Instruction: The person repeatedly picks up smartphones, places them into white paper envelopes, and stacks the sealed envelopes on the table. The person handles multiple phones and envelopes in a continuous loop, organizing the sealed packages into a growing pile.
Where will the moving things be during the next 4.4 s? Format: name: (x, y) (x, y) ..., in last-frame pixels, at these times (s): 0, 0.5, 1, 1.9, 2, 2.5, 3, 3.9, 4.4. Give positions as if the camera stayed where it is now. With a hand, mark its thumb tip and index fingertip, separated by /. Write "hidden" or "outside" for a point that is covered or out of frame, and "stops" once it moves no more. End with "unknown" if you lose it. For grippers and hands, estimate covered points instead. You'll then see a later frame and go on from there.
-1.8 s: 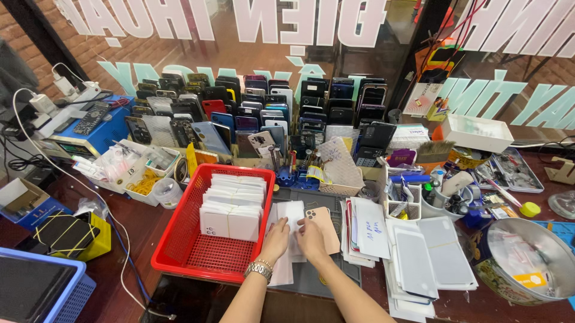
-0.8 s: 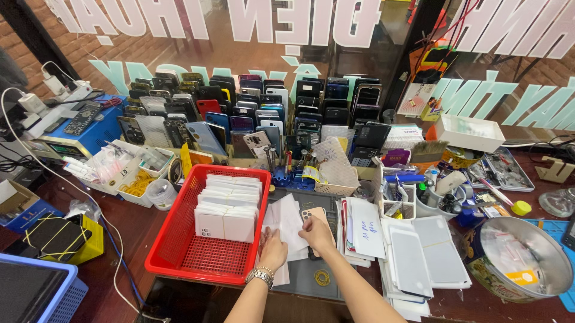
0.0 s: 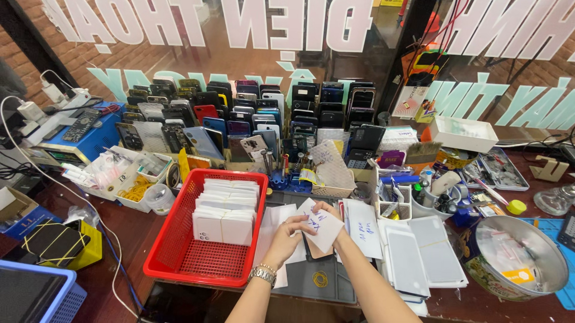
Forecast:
gold phone back panel: (319, 249) (319, 249) (306, 228) hidden hidden hidden hidden hidden hidden
white paper envelope with blue writing: (320, 225) (294, 219) (279, 220) (276, 226) (272, 222) (294, 246) (291, 245) (282, 245) (280, 230)
dark phone back panel with small plastic bag: hidden hidden hidden (283, 209) (282, 214) (298, 219) (304, 217) (310, 228) (318, 242)
white phone back panel with black inner side: hidden hidden hidden hidden hidden (284, 220) (286, 225) (288, 227) (301, 216)
left hand: (299, 239)/(313, 233) (304, 225)/(299, 209) (274, 213)/(270, 215) (286, 218)/(292, 222) (285, 219)/(290, 220) (287, 220)/(292, 218) (286, 219)/(290, 217) (282, 222)/(280, 212) (275, 216)/(276, 213)
right hand: (315, 211)/(315, 211) (305, 214)/(303, 215) (305, 242)/(322, 226) (293, 227)/(299, 221) (285, 234)/(294, 223) (307, 218)/(307, 215) (318, 210)/(311, 214) (323, 230)/(322, 218) (304, 212)/(308, 213)

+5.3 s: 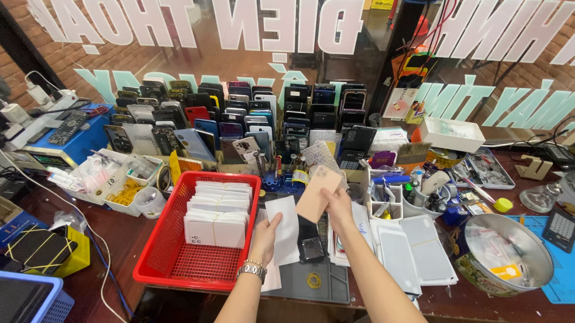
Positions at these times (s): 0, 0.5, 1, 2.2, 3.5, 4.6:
gold phone back panel: (318, 194) (311, 180) (300, 192) hidden hidden hidden
white paper envelope with blue writing: (284, 231) (289, 234) (294, 237) hidden hidden hidden
white paper envelope with blue writing: hidden hidden hidden (276, 235) (296, 216) (297, 202)
left hand: (281, 214)/(286, 218) (292, 220)/(291, 226) (290, 216)/(297, 220) (270, 233)/(271, 229) (291, 233)/(291, 230) (277, 222)/(276, 217)
right hand: (323, 189)/(326, 184) (318, 179)/(321, 169) (304, 194)/(304, 173) (286, 248)/(291, 226) (303, 211)/(317, 195) (312, 198)/(310, 192)

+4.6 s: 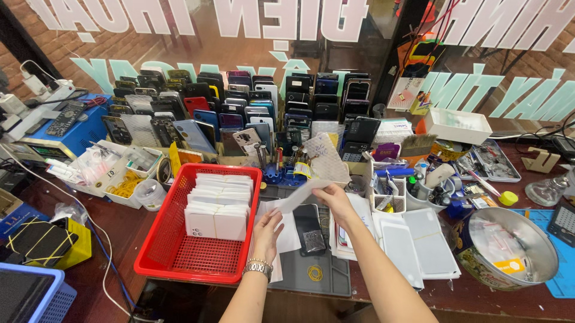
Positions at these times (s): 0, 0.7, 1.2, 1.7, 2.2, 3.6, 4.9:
dark phone back panel with small plastic bag: (310, 230) (305, 227) (315, 209) (329, 176) (322, 198) (324, 179) hidden
white paper envelope with blue writing: (299, 196) (273, 196) (289, 210) (288, 213) (285, 202) (300, 232) (304, 206)
left hand: (279, 216)/(277, 211) (277, 199)/(277, 201) (283, 204)/(285, 203) (285, 205)/(285, 203) (260, 197)/(275, 190) (299, 211)/(305, 212) (291, 212)/(290, 209)
right hand: (315, 192)/(313, 186) (303, 240)/(319, 221) (313, 219)/(315, 215) (324, 181)/(324, 175) (320, 200)/(317, 196) (315, 191)/(315, 184) (312, 186)/(313, 180)

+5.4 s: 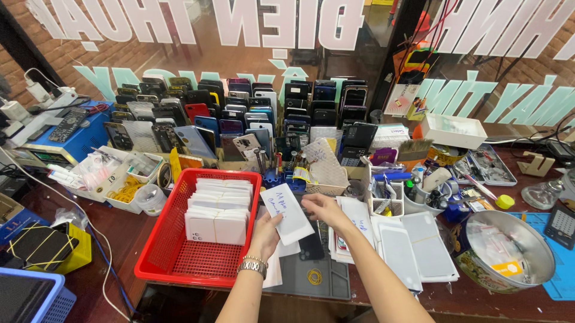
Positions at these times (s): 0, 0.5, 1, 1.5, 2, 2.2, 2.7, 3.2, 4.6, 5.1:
white paper envelope with blue writing: (287, 214) (280, 235) (280, 249) hidden hidden hidden hidden hidden hidden hidden
white paper envelope with blue writing: hidden hidden (282, 217) (282, 217) (281, 227) (281, 228) (290, 209) (295, 203) (285, 222) (291, 227)
left hand: (280, 215)/(284, 208) (267, 207)/(269, 200) (274, 217)/(271, 204) (279, 227)/(274, 214) (278, 242)/(280, 237) (277, 238)/(280, 235) (297, 217)/(279, 202) (297, 215)/(291, 196) (288, 207)/(286, 206) (295, 212)/(294, 213)
right hand: (304, 203)/(303, 198) (282, 250)/(284, 240) (276, 238)/(275, 226) (279, 251)/(280, 237) (290, 222)/(284, 213) (291, 221)/(286, 213) (298, 188)/(293, 186) (311, 191)/(307, 183) (339, 176)/(345, 164) (329, 168)/(330, 165)

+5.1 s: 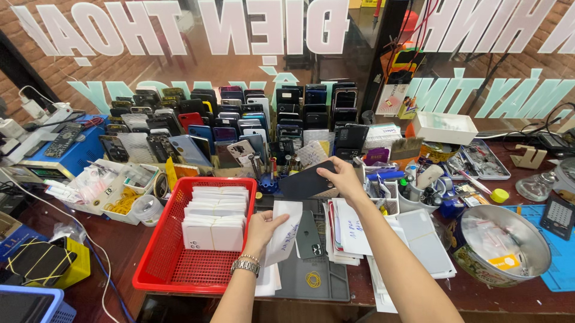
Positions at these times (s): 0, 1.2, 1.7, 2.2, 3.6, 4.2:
white phone back panel with black inner side: hidden hidden hidden (304, 216) (311, 180) (311, 181)
white paper envelope with blue writing: (284, 231) (283, 232) (269, 255) (271, 266) (286, 229) (288, 233)
gray-green phone back panel: (307, 181) (279, 204) (282, 239) (285, 239) hidden hidden
left hand: (287, 217)/(287, 218) (271, 208)/(271, 203) (276, 231)/(266, 229) (275, 237)/(272, 230) (292, 216)/(293, 214) (296, 218)/(298, 219)
right hand: (319, 171)/(320, 168) (305, 220)/(288, 204) (298, 243)/(313, 221) (309, 226)/(310, 226) (324, 171)/(324, 169) (321, 171)/(322, 170)

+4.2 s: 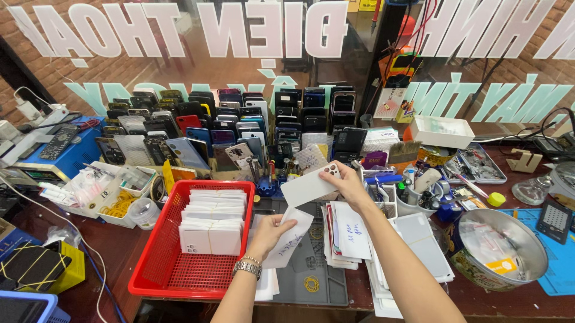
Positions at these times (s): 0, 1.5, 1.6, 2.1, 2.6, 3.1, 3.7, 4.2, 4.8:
white paper envelope with blue writing: (287, 237) (271, 250) (272, 254) (267, 251) hidden hidden hidden hidden hidden
left hand: (295, 222)/(298, 223) (270, 208)/(272, 203) (272, 221)/(274, 217) (264, 231)/(263, 220) (270, 231)/(259, 225) (268, 238)/(262, 215) (269, 244)/(269, 236) (267, 246)/(266, 240) (270, 249)/(272, 235)
right hand: (321, 175)/(321, 174) (266, 254)/(269, 249) (272, 252)/(274, 245) (269, 260)/(275, 257) (272, 247)/(276, 246) (271, 250)/(274, 245) (271, 233)/(272, 224) (272, 238)/(269, 226) (276, 233)/(268, 222)

